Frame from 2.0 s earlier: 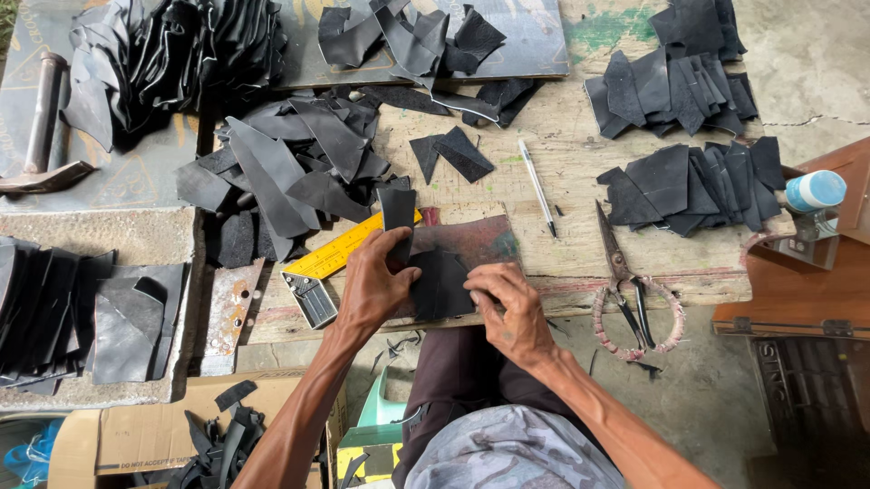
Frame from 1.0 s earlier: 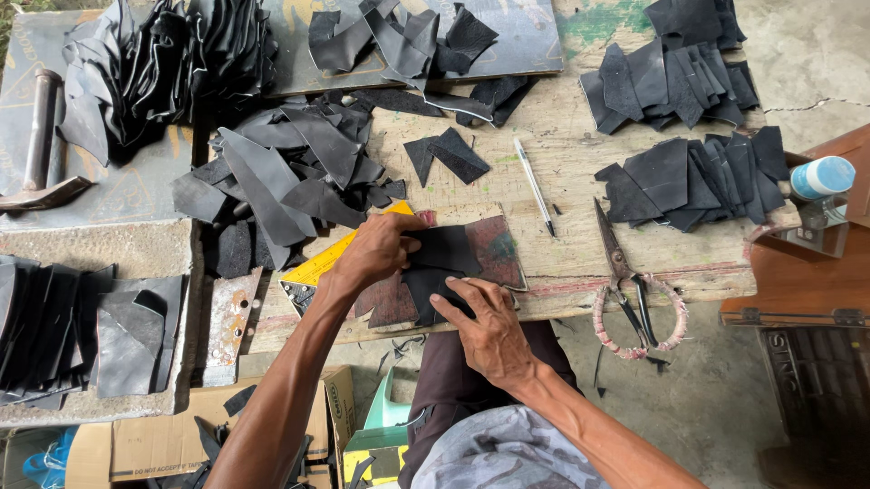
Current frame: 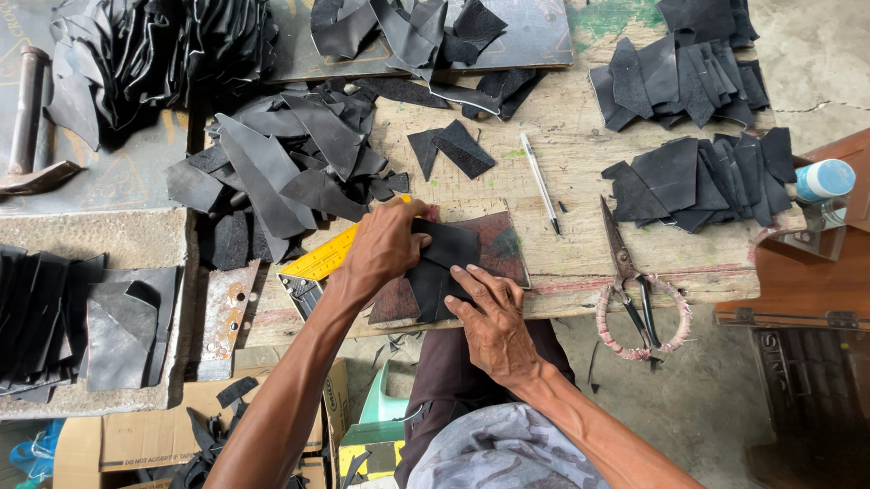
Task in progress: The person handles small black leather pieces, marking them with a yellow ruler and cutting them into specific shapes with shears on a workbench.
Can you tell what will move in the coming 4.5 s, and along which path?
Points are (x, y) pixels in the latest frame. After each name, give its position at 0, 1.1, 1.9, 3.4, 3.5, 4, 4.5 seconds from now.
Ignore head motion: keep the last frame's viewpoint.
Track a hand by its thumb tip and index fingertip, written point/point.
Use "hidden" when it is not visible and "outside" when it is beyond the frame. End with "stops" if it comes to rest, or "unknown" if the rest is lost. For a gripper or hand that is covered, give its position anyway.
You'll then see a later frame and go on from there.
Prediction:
long tapered black leather piece: (447, 244) (417, 192) (444, 240) (442, 241) (444, 240) (440, 248) (440, 247)
left hand: (424, 242)/(424, 217) (413, 213)/(400, 204) (421, 250)/(406, 230) (417, 253)/(398, 230) (415, 250)/(403, 232) (409, 253)/(404, 239) (410, 246)/(398, 239)
right hand: (460, 313)/(448, 301) (464, 321)/(452, 305) (466, 318)/(451, 301) (466, 320)/(455, 301) (465, 320)/(455, 301) (461, 317)/(454, 300) (461, 319)/(461, 283)

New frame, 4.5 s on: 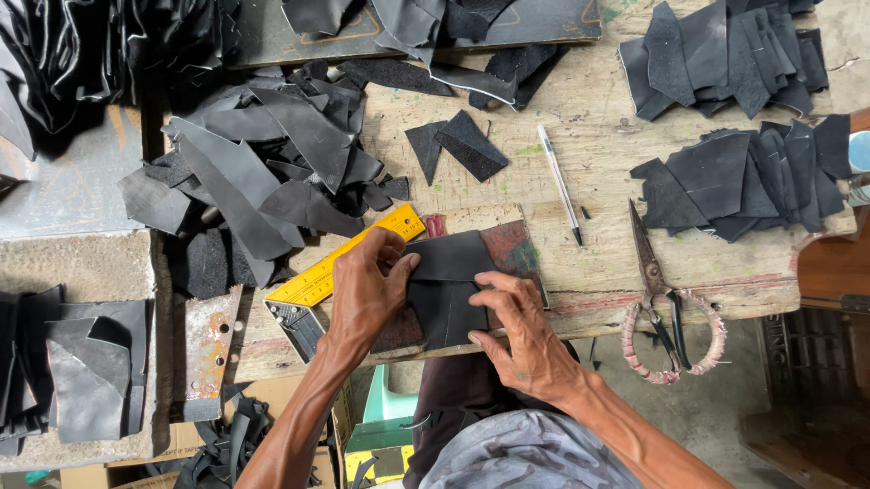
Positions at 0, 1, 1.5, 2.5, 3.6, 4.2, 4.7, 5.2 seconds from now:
left hand: (414, 257)/(399, 248) (415, 266)/(403, 237) (408, 247)/(419, 227) (408, 283)/(429, 243) (412, 278)/(414, 269) (426, 271)/(428, 259) (435, 279)/(435, 249) (435, 276)/(436, 248)
right hand: (474, 339)/(475, 303) (476, 338)/(481, 286) (476, 335)/(489, 286) (477, 339)/(476, 296) (475, 337)/(475, 294) (476, 334)/(474, 292) (474, 331)/(494, 288) (476, 332)/(489, 284)

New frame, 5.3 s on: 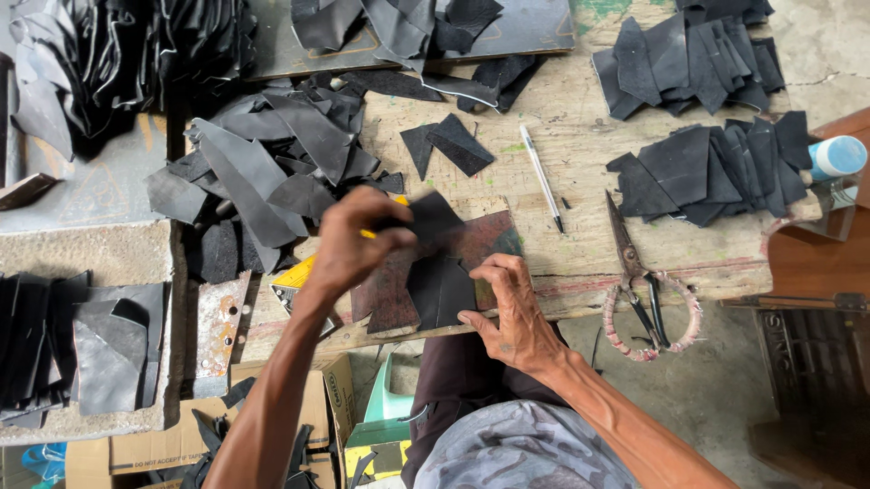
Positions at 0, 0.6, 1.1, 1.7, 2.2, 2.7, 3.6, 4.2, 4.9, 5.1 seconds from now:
long tapered black leather piece: (428, 220) (359, 209) (355, 212) (355, 212) (355, 212) (363, 206) (355, 208) (355, 208) (356, 194) (356, 194)
five-sided black leather piece: (440, 289) (424, 263) (438, 281) (439, 283) (439, 282) (434, 285) (431, 281) (434, 280) (433, 271) (430, 277)
left hand: (409, 240)/(404, 220) (344, 235)/(333, 212) (424, 257)/(422, 234) (425, 264)/(428, 239) (425, 263)/(426, 240) (359, 228)/(326, 195) (390, 255)/(382, 238) (391, 254)/(390, 246) (352, 232)/(328, 211) (343, 224)/(328, 209)
right hand: (462, 317)/(472, 273) (448, 252)/(456, 246) (475, 293)/(474, 280) (474, 296)/(477, 284) (473, 296)/(468, 291) (480, 316)/(428, 293) (474, 298)/(450, 282) (475, 298)/(457, 285) (482, 302)/(436, 286) (471, 295)/(435, 288)

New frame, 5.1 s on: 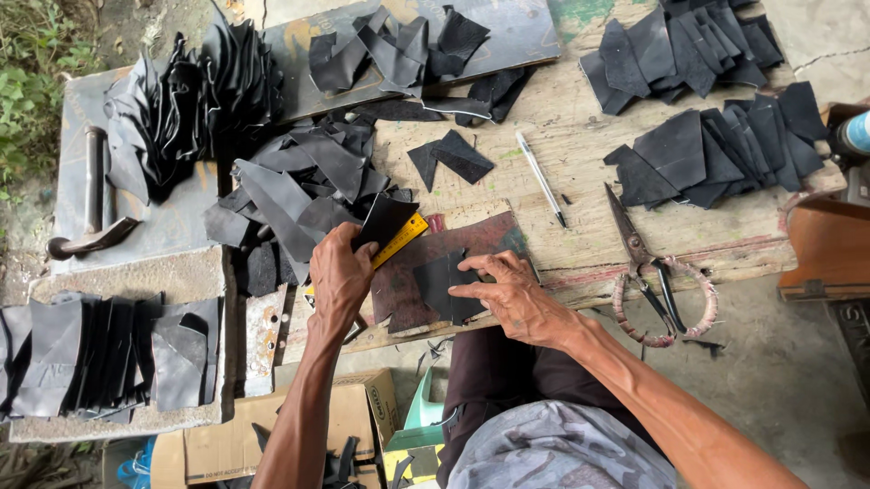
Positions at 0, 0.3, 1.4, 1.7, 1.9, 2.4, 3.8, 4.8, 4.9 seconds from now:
long tapered black leather piece: (385, 221) (383, 230) (383, 230) (383, 230) (383, 230) (383, 230) (323, 237) (309, 262) (309, 262)
small rectangular black leather piece: (465, 156) (465, 156) (465, 156) (465, 156) (465, 156) (465, 156) (465, 156) (485, 140) (466, 125)
left hand: (372, 246)/(359, 234) (381, 250)/(365, 232) (431, 307)/(409, 301) (429, 292)/(415, 296) (427, 289)/(415, 292) (433, 289)/(410, 268) (289, 247)/(291, 240) (460, 150)/(467, 140) (435, 135)/(441, 130)
right hand: (487, 302)/(452, 296) (482, 302)/(452, 297) (481, 317)/(456, 298) (491, 308)/(467, 295) (491, 306)/(467, 295) (508, 314)/(452, 279) (498, 317)/(447, 275) stops

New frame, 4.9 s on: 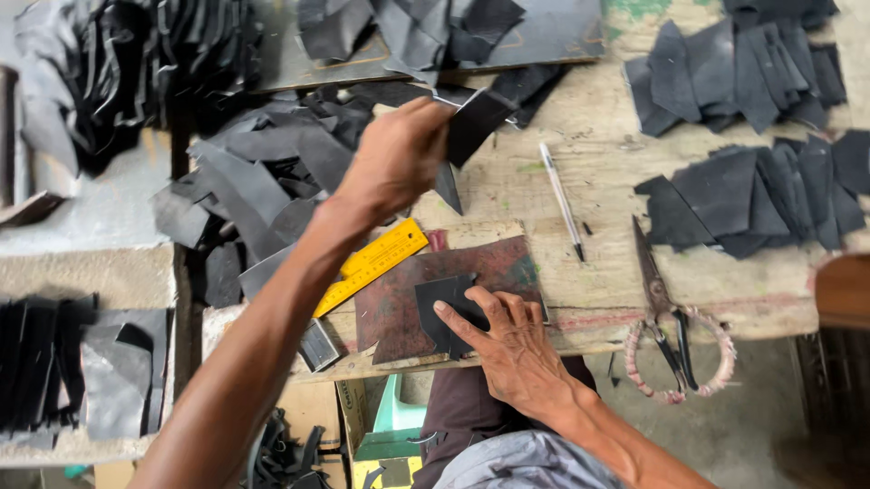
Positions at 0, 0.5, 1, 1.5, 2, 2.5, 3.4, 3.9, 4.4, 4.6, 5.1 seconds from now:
small rectangular black leather piece: (476, 125) (436, 256) (439, 263) (438, 263) stops
left hand: (436, 133)/(443, 126) (410, 236)/(431, 231) (421, 241)/(435, 241) (419, 250)/(434, 239) (420, 249)/(433, 241) (413, 249)/(434, 243) (417, 283)/(428, 248) (419, 282)/(429, 249) (405, 249)/(429, 244) (417, 260)/(431, 246) (407, 254)/(431, 245)
right hand: (490, 348)/(439, 306) (490, 350)/(436, 307) (489, 352)/(436, 310) (489, 353)/(436, 311) (487, 352)/(434, 311) (487, 352)/(434, 311) (486, 341)/(457, 318) (497, 349)/(436, 325) (481, 359)/(440, 327) stops

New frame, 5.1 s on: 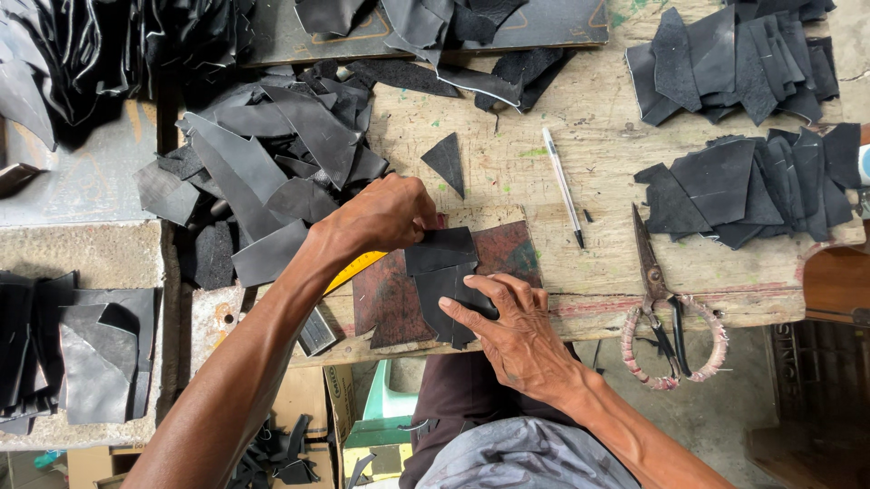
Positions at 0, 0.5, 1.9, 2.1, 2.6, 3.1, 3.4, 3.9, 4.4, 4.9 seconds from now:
five-sided black leather piece: (449, 303) (450, 302) (452, 300) (453, 301) (453, 302) (452, 302) (450, 308) (455, 314) (424, 312) (612, 182)
small rectangular black leather piece: (440, 250) (442, 243) (444, 247) (445, 246) (443, 245) (442, 247) (452, 270) (454, 278) (402, 279) (640, 148)
left hand: (409, 233)/(433, 224) (423, 239)/(428, 222) (409, 242)/(421, 227) (408, 241)/(422, 230) (405, 222)/(415, 213) (418, 248)/(426, 231) (424, 263)/(433, 260) (428, 305)/(429, 288) (402, 317)/(383, 288) (407, 325)/(372, 282)
right hand: (479, 338)/(444, 306) (480, 336)/(445, 307) (482, 337)/(445, 306) (480, 333)/(446, 305) (482, 332)/(448, 303) (479, 331)/(445, 306) (476, 325)/(448, 301) (492, 281)/(482, 270) (414, 281)/(402, 252) (633, 180)/(655, 160)

